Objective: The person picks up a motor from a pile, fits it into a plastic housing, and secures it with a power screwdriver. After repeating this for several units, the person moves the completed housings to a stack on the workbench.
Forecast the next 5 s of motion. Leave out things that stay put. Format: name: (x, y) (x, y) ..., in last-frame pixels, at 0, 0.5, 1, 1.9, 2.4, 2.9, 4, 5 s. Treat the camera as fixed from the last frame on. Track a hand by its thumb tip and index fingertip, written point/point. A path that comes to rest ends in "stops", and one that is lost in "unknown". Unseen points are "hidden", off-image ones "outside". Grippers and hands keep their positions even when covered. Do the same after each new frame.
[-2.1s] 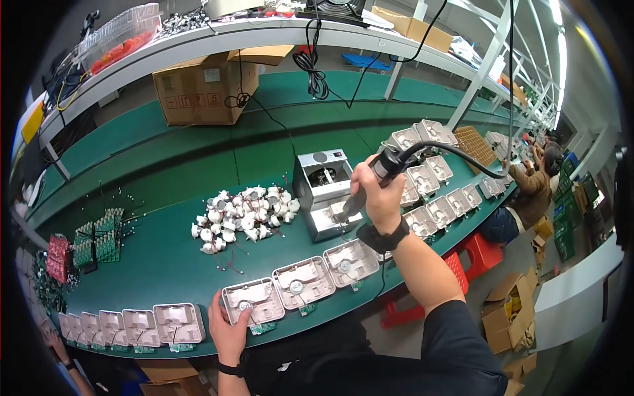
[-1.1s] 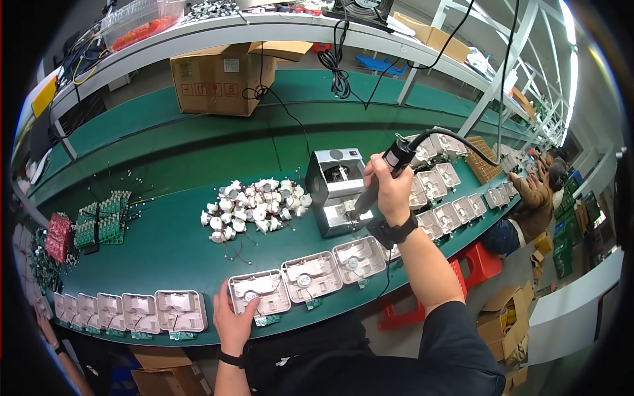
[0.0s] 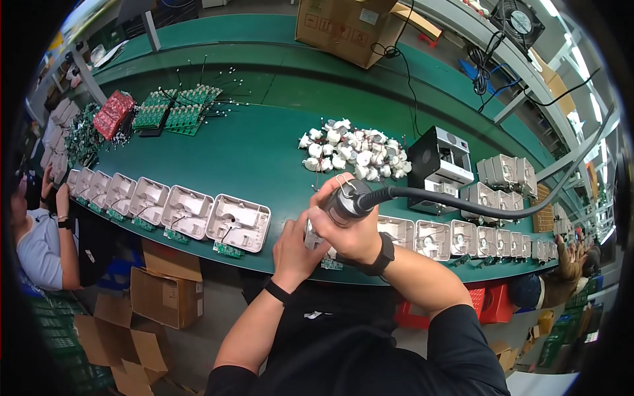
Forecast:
black power screwdriver: (345, 205) (307, 203) (450, 254) (258, 244) (282, 229) (322, 233) (427, 230) (369, 235)
white plastic housing: (395, 234) (395, 234) (395, 234) (395, 234) (395, 234) (466, 260) (431, 259) (413, 251)
white plastic housing: (432, 240) (432, 240) (432, 240) (432, 240) (434, 244) (492, 246) (521, 238) (521, 240)
white plastic housing: (463, 239) (463, 239) (463, 239) (463, 239) (476, 237) (521, 246) (536, 240) (535, 242)
left hand: (329, 241)/(313, 211) (311, 234)/(302, 217) (311, 253)/(301, 225) (285, 279)/(278, 270) (305, 271)/(300, 266) (345, 272)/(339, 270) (414, 252)/(408, 247) (373, 270)/(364, 258)
right hand: (310, 213)/(320, 195) (290, 211)/(309, 193) (419, 262)/(422, 250) (453, 239)/(459, 240) (450, 245)/(454, 249) (500, 251)/(503, 256) (526, 244)/(528, 245) (437, 267)/(439, 265)

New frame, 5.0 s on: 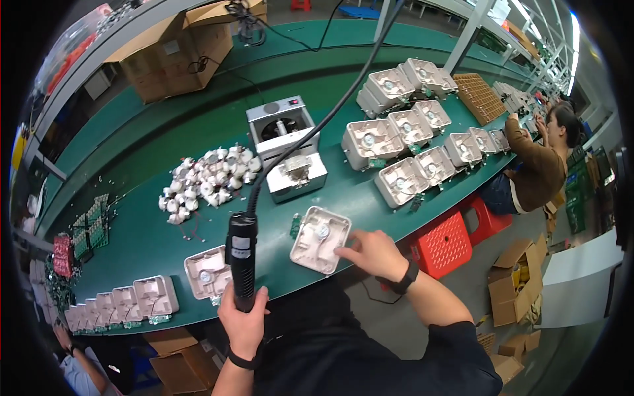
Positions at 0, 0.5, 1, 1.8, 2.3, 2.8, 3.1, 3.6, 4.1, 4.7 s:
black power screwdriver: (242, 259) (177, 273) (194, 264) (210, 265) (199, 257) (209, 257) (208, 261) (220, 266) (222, 261) (290, 265)
white plastic housing: (210, 272) (210, 272) (210, 272) (270, 270) (410, 177) (407, 173) (436, 165) stops
white plastic housing: (321, 240) (308, 238) (292, 239) (320, 225) (451, 158) (448, 157) (461, 155) stops
left hand: (263, 289)/(251, 281) (203, 295)/(195, 293) (216, 290)/(208, 288) (228, 291)/(220, 281) (221, 292)/(214, 284) (231, 293)/(225, 284) (230, 295)/(225, 285) (235, 299)/(227, 289) (238, 298)/(227, 292) (286, 303)/(277, 293)
right hand: (350, 245)/(358, 239) (305, 220)/(307, 217) (262, 259)/(271, 260) (301, 252)/(307, 252) (434, 174)/(437, 177) (430, 168)/(436, 173) (420, 174)/(426, 175) (363, 214)/(382, 194) (382, 204)/(400, 186) (296, 286)/(297, 244)

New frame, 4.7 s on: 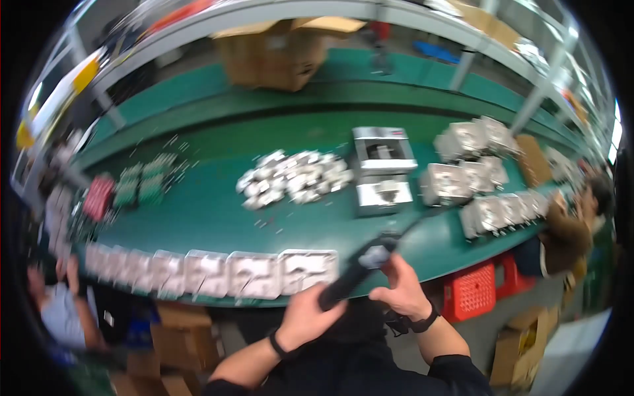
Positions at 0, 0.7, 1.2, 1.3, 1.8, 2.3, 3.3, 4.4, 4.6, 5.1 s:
black power screwdriver: (357, 271) (372, 265) (414, 240) (428, 233) (452, 217) (422, 199) (411, 198) stops
white plastic housing: (308, 271) (308, 271) (346, 257) (364, 250) (386, 237) stops
white plastic housing: (254, 275) (254, 275) (295, 266) (313, 262) (339, 253) stops
white plastic housing: (206, 273) (204, 282) (240, 270) (257, 267) (285, 261) stops
white plastic housing: (168, 272) (163, 281) (194, 272) (208, 271) (233, 272) stops
small white wired motor: hidden hidden hidden hidden hidden hidden hidden (267, 187) (285, 229) (322, 268)
small white wired motor: hidden hidden hidden hidden hidden hidden hidden (249, 219) (275, 246) hidden
small white wired motor: hidden hidden hidden hidden hidden hidden hidden (242, 238) (265, 264) (304, 286)
left hand: (341, 305)/(333, 295) (186, 290)/(178, 287) (220, 281)/(213, 276) (234, 279)/(227, 274) (244, 249)/(232, 239) (250, 215)/(247, 191) (235, 185)/(228, 183) (234, 196)/(252, 198) (267, 229)/(286, 229) (321, 282)/(317, 260)
right hand: (362, 289)/(370, 253) (366, 249)/(378, 237) (407, 228)/(417, 220) (420, 220)/(429, 214) (447, 204)/(453, 200) (415, 192)/(421, 181) (309, 201)/(309, 196) (273, 187)/(260, 179) (291, 233)/(276, 218) (328, 280)/(323, 256)

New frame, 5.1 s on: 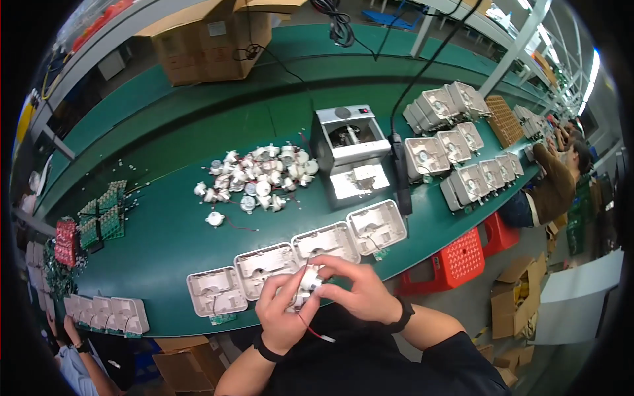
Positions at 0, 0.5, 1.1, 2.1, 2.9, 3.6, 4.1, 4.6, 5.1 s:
small white wired motor: (313, 276) (340, 304) (372, 228) (369, 232) stops
small white wired motor: hidden hidden (327, 308) (318, 303) (319, 257) stops
small white wired motor: hidden (320, 308) (323, 301) (300, 301) (263, 311) (287, 314) (264, 337) (261, 276) (259, 278)
small white wired motor: (296, 300) (304, 312) (313, 325) hidden (264, 334) (277, 327) (260, 355) (210, 340) (242, 350)
left hand: (314, 291)/(305, 270) (341, 314)/(337, 286) (320, 298)/(335, 294) (317, 305)/(312, 288) (266, 314)/(265, 294) (294, 317)/(285, 301) (251, 330)/(272, 319) (199, 335)/(201, 324) (251, 353)/(246, 335)
right hand: (322, 289)/(312, 263) (355, 307)/(342, 287) (383, 239)/(373, 230) (328, 314)/(324, 296) (325, 264)/(324, 254) (300, 323)/(278, 301) (277, 345)/(261, 329) (268, 285)/(266, 271) (268, 307)/(271, 299)

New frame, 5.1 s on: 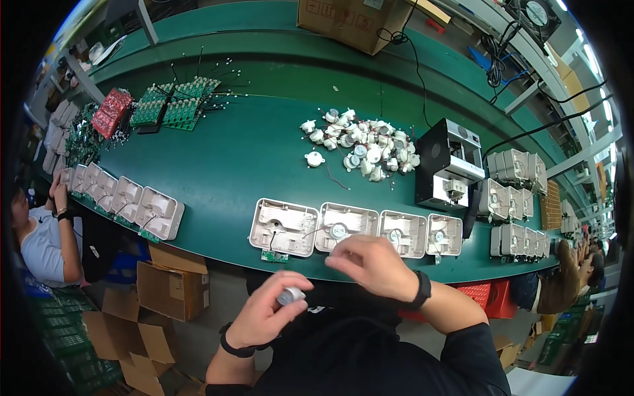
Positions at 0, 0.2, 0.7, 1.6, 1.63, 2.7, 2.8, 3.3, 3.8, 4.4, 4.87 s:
black power screwdriver: (472, 208) (472, 208) (472, 208) (474, 204) (473, 203) (504, 175) (507, 186) (499, 231) (488, 224) (509, 218) (511, 189)
small white wired motor: (290, 296) (315, 307) (298, 271) (298, 228) (295, 229) (341, 226) stops
left hand: (300, 302)/(305, 281) (322, 316)/(328, 297) (298, 279)/(293, 260) (282, 237)/(270, 221) (282, 237)/(271, 221) (261, 229)/(250, 201) (260, 228)/(246, 200) (259, 227)/(243, 202) (255, 230)/(238, 205) (260, 228)/(242, 201) (275, 228)/(259, 203)
right hand: (335, 261)/(340, 256) (313, 271)/(309, 277) (317, 321)/(311, 310) (473, 198)/(491, 180) (474, 196)/(492, 179) (501, 157)/(502, 160) (501, 167)/(503, 170) (495, 218)/(501, 217) (483, 210)/(486, 210) (504, 200)/(506, 199) (507, 170)/(507, 172)

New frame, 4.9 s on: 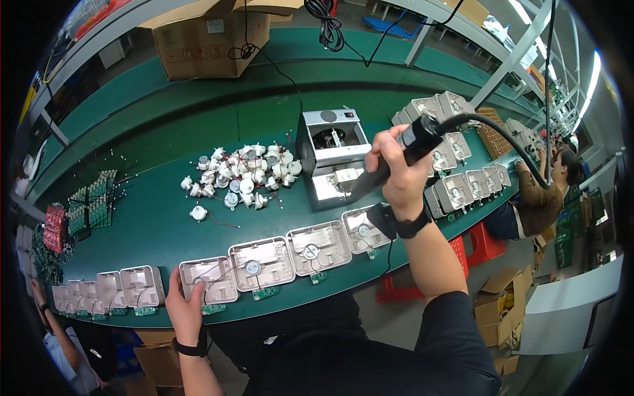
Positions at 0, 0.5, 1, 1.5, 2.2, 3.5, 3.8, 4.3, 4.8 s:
black power screwdriver: (398, 156) (419, 220) (402, 217) (394, 208) (409, 194) (380, 247) (394, 209) (403, 182) (381, 226)
right hand: (382, 137)/(387, 139) (406, 213)/(411, 203) (384, 211)/(392, 202) (382, 201)/(387, 196) (388, 180)/(391, 178) (351, 244)/(359, 233) (373, 201)/(378, 191) (385, 166)/(385, 164) (361, 222)/(368, 213)

